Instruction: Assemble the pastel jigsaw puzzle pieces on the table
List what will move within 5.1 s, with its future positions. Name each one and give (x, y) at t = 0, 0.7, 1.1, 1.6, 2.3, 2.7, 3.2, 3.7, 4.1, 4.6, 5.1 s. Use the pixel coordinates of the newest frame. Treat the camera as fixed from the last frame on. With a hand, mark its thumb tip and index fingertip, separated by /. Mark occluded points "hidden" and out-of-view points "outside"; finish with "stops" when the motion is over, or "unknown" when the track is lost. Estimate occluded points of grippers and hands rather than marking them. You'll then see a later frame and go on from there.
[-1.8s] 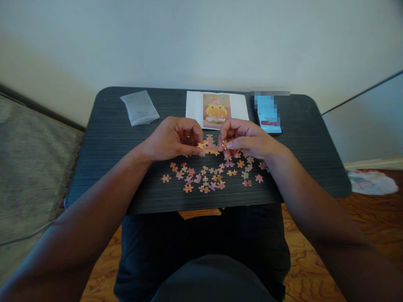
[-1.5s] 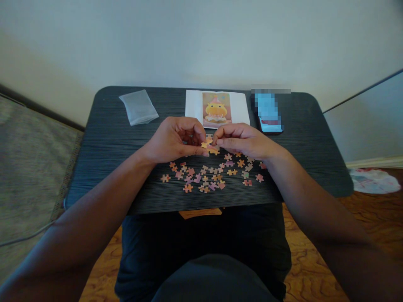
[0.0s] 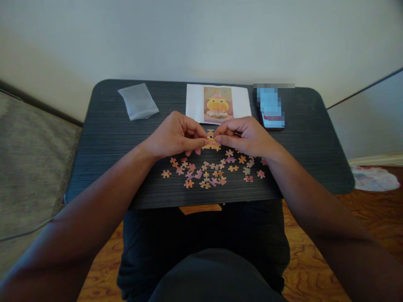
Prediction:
yellow-orange puzzle piece: (210, 139) (215, 147) (216, 149) (215, 149) (216, 152) (216, 152) (213, 156) (211, 155) (197, 155) (192, 159) (192, 160)
left hand: (212, 144)/(210, 145) (207, 148)/(210, 147) (208, 152)/(202, 156) (207, 152)/(202, 156) (211, 153)/(213, 154) (210, 152)/(216, 149) (209, 155)/(202, 162) (208, 154)/(205, 161) (194, 154)/(192, 156) (189, 157)/(185, 160) (201, 152)/(200, 152)
right hand: (214, 142)/(215, 143) (217, 144)/(219, 146) (218, 146)/(221, 146) (219, 145)/(221, 146) (220, 153)/(220, 150) (219, 155)/(220, 154) (220, 155)/(223, 155) (222, 149)/(226, 150) (225, 154)/(222, 154) (225, 160)/(214, 153) (222, 158)/(217, 151)

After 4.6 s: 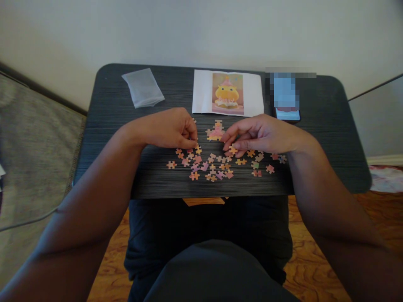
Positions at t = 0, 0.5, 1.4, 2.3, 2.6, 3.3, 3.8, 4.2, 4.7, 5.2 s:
yellow-orange puzzle piece: (233, 149) (232, 151) (229, 149) (221, 143) (220, 142) (220, 145) (220, 145) (218, 144) stops
left hand: (195, 148)/(191, 151) (208, 143)/(207, 143) (224, 149)/(222, 150) (214, 144)/(209, 147) (214, 143)/(209, 145) (214, 143)/(215, 146) (212, 143)/(208, 148) stops
right hand: (234, 152)/(222, 145) (231, 149)/(225, 143) (232, 141)/(228, 131) (228, 151)/(230, 138) (227, 149)/(229, 138) (226, 148)/(226, 139) (226, 149)/(229, 139) (228, 146)/(232, 138) (228, 144)/(226, 141) (227, 141)/(224, 139)

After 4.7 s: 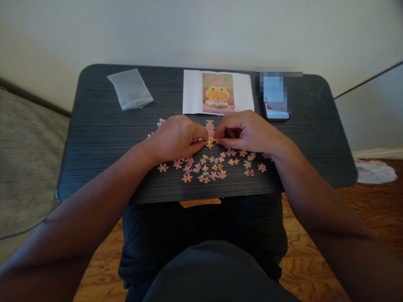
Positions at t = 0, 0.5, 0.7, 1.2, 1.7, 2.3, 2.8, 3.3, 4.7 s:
left hand: (202, 141)/(196, 148) (204, 141)/(199, 148) (204, 140)/(201, 148) (206, 141)/(208, 145) (205, 141)/(208, 143) (194, 130)/(200, 125) (197, 132)/(199, 124) (198, 140)/(203, 126) (192, 138)/(194, 134)
right hand: (220, 144)/(217, 142) (218, 141)/(216, 140) (218, 141)/(215, 141) (214, 142)/(213, 140) (214, 141)/(213, 140) (219, 135)/(219, 135) (220, 137)/(221, 136) (220, 138)/(221, 135) (224, 125)/(230, 127)

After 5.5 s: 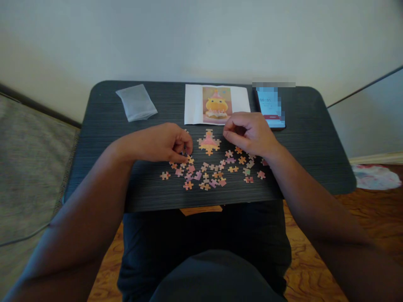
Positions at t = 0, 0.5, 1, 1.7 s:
left hand: (186, 160)/(188, 158) (187, 159)/(191, 157) (188, 159)/(190, 160) (204, 158)/(201, 157)
right hand: (224, 136)/(231, 138) (225, 136)/(230, 138) (224, 137)/(230, 139) (219, 157)/(220, 153)

